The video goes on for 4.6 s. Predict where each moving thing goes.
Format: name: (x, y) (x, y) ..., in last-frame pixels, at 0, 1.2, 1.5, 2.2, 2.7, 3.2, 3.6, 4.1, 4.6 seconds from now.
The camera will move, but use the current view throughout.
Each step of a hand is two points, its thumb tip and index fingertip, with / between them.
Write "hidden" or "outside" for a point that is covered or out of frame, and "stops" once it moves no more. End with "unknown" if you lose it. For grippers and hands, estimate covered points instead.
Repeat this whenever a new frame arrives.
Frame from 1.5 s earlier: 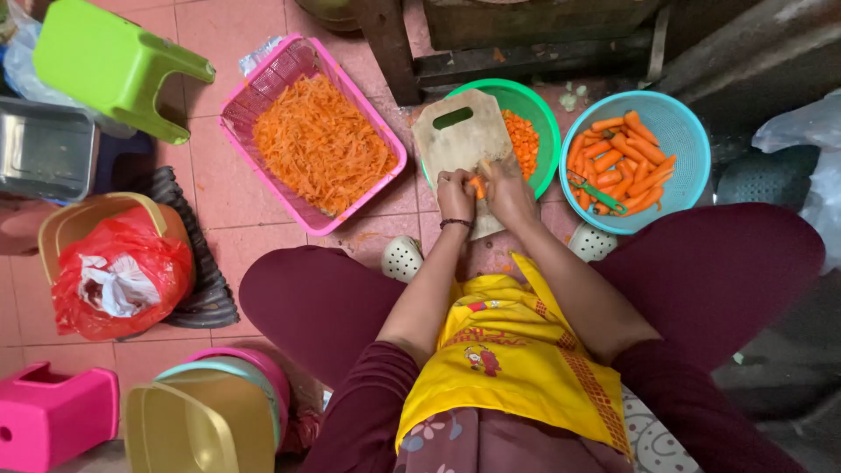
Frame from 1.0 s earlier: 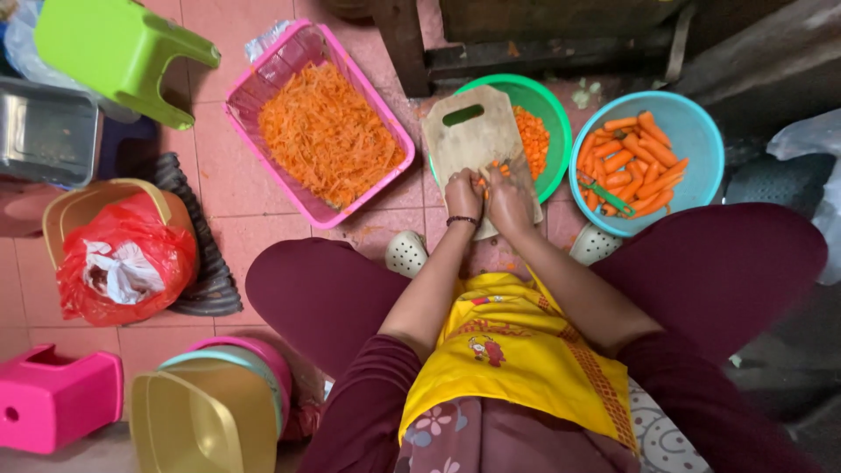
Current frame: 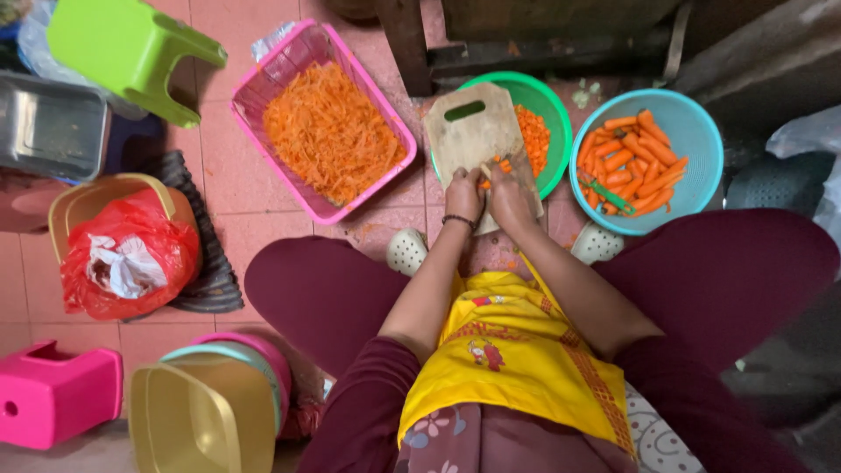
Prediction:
crinkle cutter knife with wooden handle: (494, 175) (541, 148) (503, 176) (502, 166) (501, 167) (532, 158) (511, 163) (498, 170) (496, 167)
short carrot piece: (484, 183) (496, 167) (462, 150) (486, 178) (489, 180) (495, 181) (496, 181) (492, 182) (488, 181)
left hand: (482, 187)/(479, 182) (507, 184)/(506, 172) (467, 153)/(463, 147) (483, 180)/(483, 174) (485, 183)/(484, 176) (491, 187)/(498, 181) (491, 185)/(487, 182) stops
right hand: (496, 188)/(493, 172) (547, 156)/(554, 143) (487, 194)/(495, 192) (506, 181)/(510, 173) (506, 183)/(513, 168) (538, 170)/(543, 162) (518, 180)/(518, 168) (506, 184)/(506, 173) (504, 183)/(505, 178)

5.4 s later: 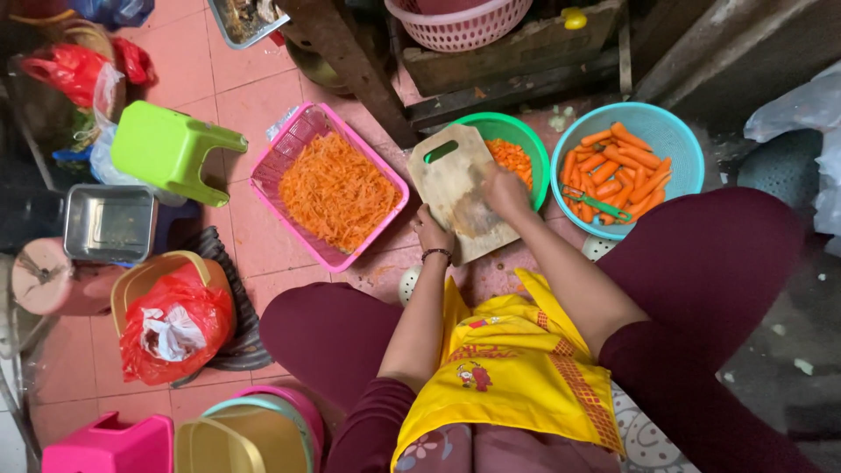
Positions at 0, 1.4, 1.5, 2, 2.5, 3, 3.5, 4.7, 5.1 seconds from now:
crinkle cutter knife with wooden handle: (482, 181) (682, 128) (684, 126) (672, 103) (495, 181) (478, 189) (481, 193) (467, 192) (476, 195)
peeled carrot: hidden hidden (615, 127) (602, 124) (464, 204) (457, 218) (468, 212) stops
left hand: (449, 233)/(426, 205) (614, 143)/(619, 134) (617, 141)/(623, 134) (591, 120)/(582, 104) (476, 208)/(474, 194) (481, 215)/(474, 203) (475, 216)/(469, 198) (464, 222)/(459, 203) (472, 212)/(459, 197)
right hand: (485, 184)/(489, 176) (678, 150)/(691, 136) (680, 150)/(697, 135) (671, 121)/(685, 109) (509, 194)/(511, 182) (489, 200)/(487, 181) (492, 212)/(492, 183) (476, 204)/(476, 197) (482, 210)/(489, 207)

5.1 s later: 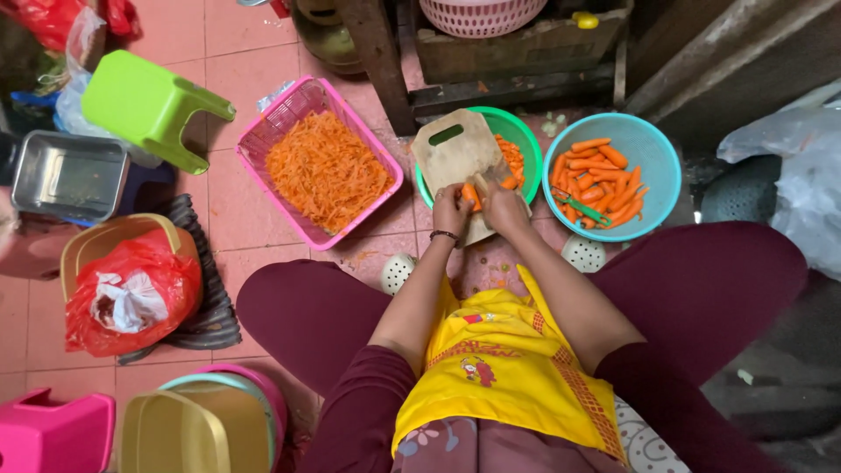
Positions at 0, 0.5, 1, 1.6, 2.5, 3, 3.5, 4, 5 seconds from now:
crinkle cutter knife with wooden handle: (481, 185) (482, 183) (479, 179) (477, 179) (474, 187) (468, 189) (478, 192) (470, 188) (466, 197)
right hand: (486, 201)/(492, 198) (486, 198)/(491, 178) (485, 193)/(488, 185) (484, 193)/(487, 185) (479, 202)/(484, 194) (474, 204)/(478, 195) (480, 207)/(489, 181) (475, 200)/(480, 195) (468, 206)/(472, 203)

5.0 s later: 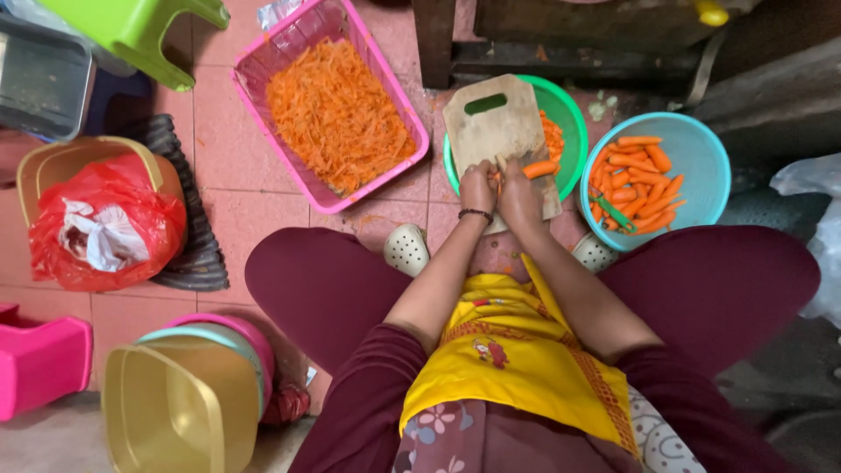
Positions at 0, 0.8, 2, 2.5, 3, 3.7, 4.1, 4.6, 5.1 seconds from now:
crinkle cutter knife with wooden handle: (502, 169) (517, 174) (509, 160) (506, 167) (505, 165) (503, 168) (530, 164) (562, 152) (555, 147)
peeled carrot: (495, 180) (494, 179) (503, 175) (499, 181) (495, 178) (491, 180) (504, 172) (531, 155) (518, 155)
left hand: (494, 181)/(493, 174) (483, 180)/(487, 166) (498, 178)/(502, 170) (499, 183)/(499, 177) (496, 178)/(496, 175) (492, 180)/(490, 180) (497, 175)/(495, 170) (532, 174)/(518, 151) (513, 148)/(505, 138)
right hand: (503, 180)/(507, 177) (522, 187)/(527, 183) (519, 179)/(520, 161) (514, 183)/(514, 170) (515, 186)/(513, 176) (513, 188)/(512, 182) (537, 164)/(550, 142) (566, 157)/(576, 152) (559, 157)/(567, 148)

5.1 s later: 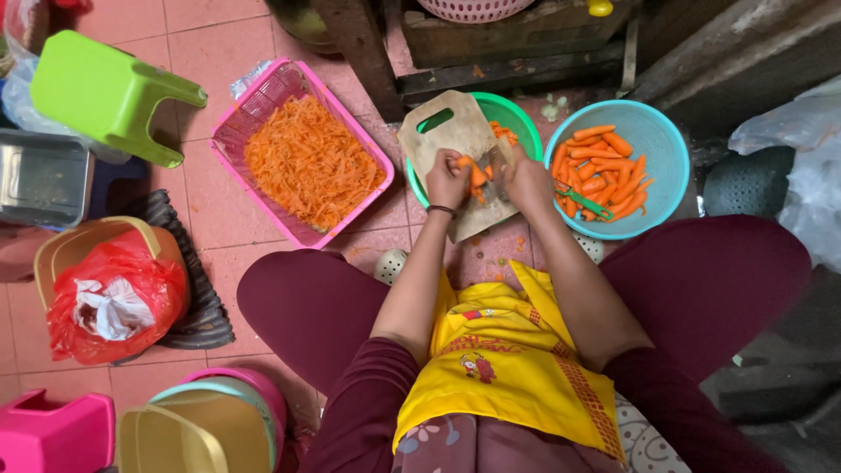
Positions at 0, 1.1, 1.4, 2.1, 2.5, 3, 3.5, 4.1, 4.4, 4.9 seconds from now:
crinkle cutter knife with wooden handle: (501, 160) (469, 178) (471, 175) (457, 179) (460, 179) (457, 175) (486, 171) (476, 174) stops
peeled carrot: (473, 172) (461, 193) (456, 190) (454, 193) (455, 196) (457, 192) (466, 190) (462, 192) (457, 182) (463, 185)
left hand: (467, 167)/(458, 159) (460, 195)/(452, 186) (460, 196)/(450, 180) (456, 198)/(449, 188) (448, 193)/(446, 187) (448, 185)/(448, 182) (454, 190)/(462, 177) (452, 190)/(457, 180) (449, 192)/(443, 176) (458, 196)/(453, 183)
right hand: (505, 169)/(512, 159) (477, 187)/(479, 176) (474, 185)/(481, 166) (467, 191)/(463, 179) (467, 192)/(470, 182) (466, 195)/(466, 179) (491, 173)/(501, 159) (483, 189)/(489, 178) (484, 186)/(489, 180) (482, 185)/(486, 171)

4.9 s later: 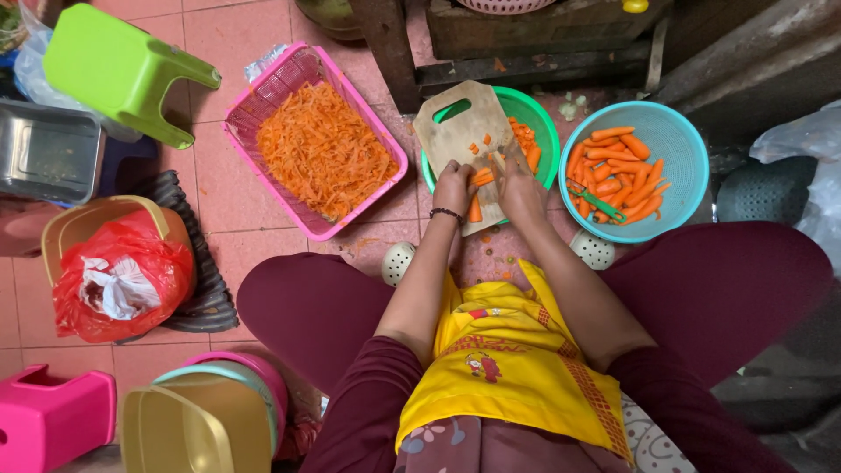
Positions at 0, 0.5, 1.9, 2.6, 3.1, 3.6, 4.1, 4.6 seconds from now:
peeled carrot: (481, 177) (479, 177) (481, 200) (481, 208) (481, 193) (481, 187) (478, 191) (487, 191)
right hand: (502, 179)/(506, 164) (496, 184)/(496, 162) (494, 187)/(493, 177) (497, 188)/(505, 170) (495, 191)/(500, 182) (494, 194)/(495, 181) (491, 192)/(494, 184) (511, 181)/(520, 162)

